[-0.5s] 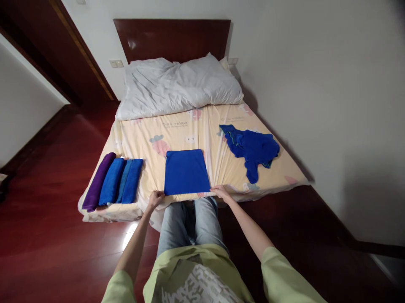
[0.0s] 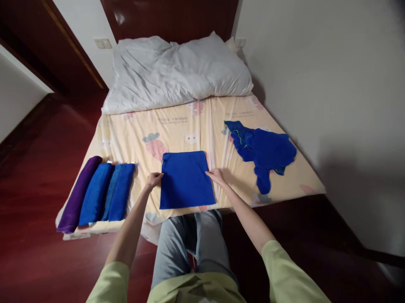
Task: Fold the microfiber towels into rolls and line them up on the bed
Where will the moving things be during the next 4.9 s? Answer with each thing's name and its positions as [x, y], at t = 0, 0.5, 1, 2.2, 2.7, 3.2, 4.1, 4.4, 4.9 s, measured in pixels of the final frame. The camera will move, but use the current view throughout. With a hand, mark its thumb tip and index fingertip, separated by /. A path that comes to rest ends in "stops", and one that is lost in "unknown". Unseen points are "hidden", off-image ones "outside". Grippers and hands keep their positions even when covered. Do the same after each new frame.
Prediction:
left hand: [163, 173]/[163, 177] [164, 153]/[163, 154] [179, 165]/[177, 157] [160, 212]/[168, 205] [164, 218]/[171, 212] [162, 211]/[166, 204] [164, 205]/[164, 208] [164, 202]/[164, 203] [163, 199]/[163, 200]
right hand: [204, 172]/[208, 175] [203, 151]/[203, 155] [192, 163]/[194, 155] [214, 205]/[206, 199] [218, 208]/[210, 202] [219, 204]/[212, 197] [214, 195]/[216, 198] [213, 192]/[215, 195] [214, 190]/[215, 193]

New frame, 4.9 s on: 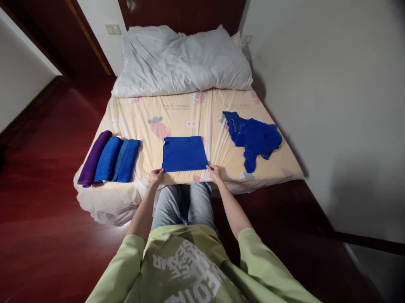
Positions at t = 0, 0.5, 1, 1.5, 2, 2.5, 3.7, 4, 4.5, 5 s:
left hand: [163, 169]/[163, 171] [164, 170]/[161, 170] [172, 174]/[173, 165] [168, 171]/[172, 163] [163, 182]/[170, 173] [161, 182]/[167, 174] [161, 169]/[161, 170] [162, 169]/[161, 168] [170, 174]/[173, 166] [166, 171]/[173, 164]
right hand: [207, 166]/[207, 169] [207, 165]/[208, 166] [201, 171]/[196, 163] [204, 169]/[198, 162] [206, 178]/[199, 172] [207, 178]/[201, 171] [205, 165]/[207, 171] [206, 166]/[207, 165] [201, 173]/[196, 165] [205, 170]/[198, 163]

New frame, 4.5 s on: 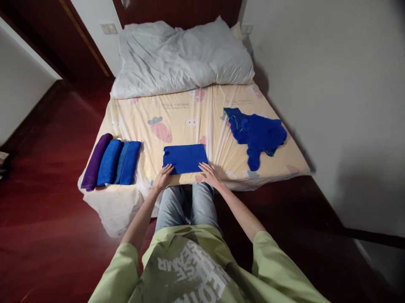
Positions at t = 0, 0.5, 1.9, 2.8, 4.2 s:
left hand: [171, 175]/[175, 167] [168, 172]/[174, 165] [164, 168]/[163, 170] [165, 170]/[164, 171] [167, 176]/[168, 167]
right hand: [203, 173]/[197, 166] [207, 170]/[199, 163] [206, 164]/[208, 164] [206, 165]/[209, 167] [206, 173]/[203, 163]

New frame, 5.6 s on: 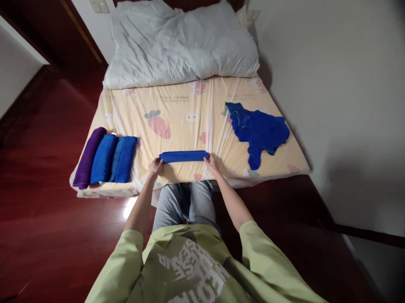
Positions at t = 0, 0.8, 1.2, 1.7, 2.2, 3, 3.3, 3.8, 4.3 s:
blue microfiber towel: [184, 156] [184, 154] [185, 155] [187, 156] [165, 164] [117, 164] [116, 160] stops
left hand: [162, 160]/[162, 160] [163, 155]/[160, 155] [164, 159]/[166, 156] [164, 160]/[166, 155] [145, 184]/[149, 179] [113, 190]/[115, 182] [120, 193]/[118, 184] [141, 212]/[143, 203] [155, 210]/[158, 202]

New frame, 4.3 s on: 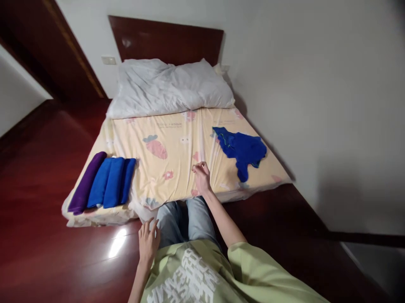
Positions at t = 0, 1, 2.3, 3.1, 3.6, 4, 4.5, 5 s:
blue microfiber towel: [248, 151] [248, 148] [194, 192] [192, 195] [193, 198] [185, 217] [165, 229] [174, 218]
left hand: [155, 228]/[158, 220] [173, 224]/[174, 221] [161, 238]/[167, 232] [147, 255]/[154, 251] [155, 241]/[159, 234] [129, 260]/[134, 256] [86, 268]/[85, 267] [92, 235]/[89, 231]
right hand: [195, 167]/[199, 167] [253, 155]/[257, 150] [170, 240]/[163, 237] [180, 215]/[178, 214] [160, 238]/[157, 238] [181, 217]/[171, 218] [221, 198]/[214, 194] [233, 191]/[231, 190]

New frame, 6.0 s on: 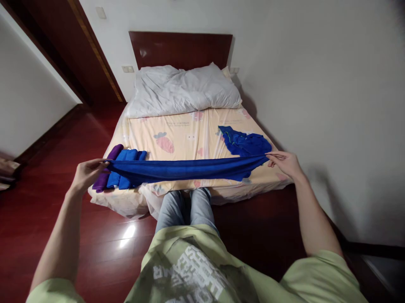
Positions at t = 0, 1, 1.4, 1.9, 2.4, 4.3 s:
blue microfiber towel: [188, 169] [189, 135] [192, 162] [192, 169] [192, 168] [189, 164]
left hand: [110, 164]/[109, 161] [119, 133]/[119, 131] [142, 174]/[144, 174] [144, 192]/[149, 192] [151, 172]/[153, 171] [157, 147]/[153, 150]
right hand: [266, 156]/[265, 155] [260, 126]/[262, 124] [243, 161]/[245, 162] [237, 177]/[240, 178] [230, 163]/[229, 161] [225, 142]/[226, 145]

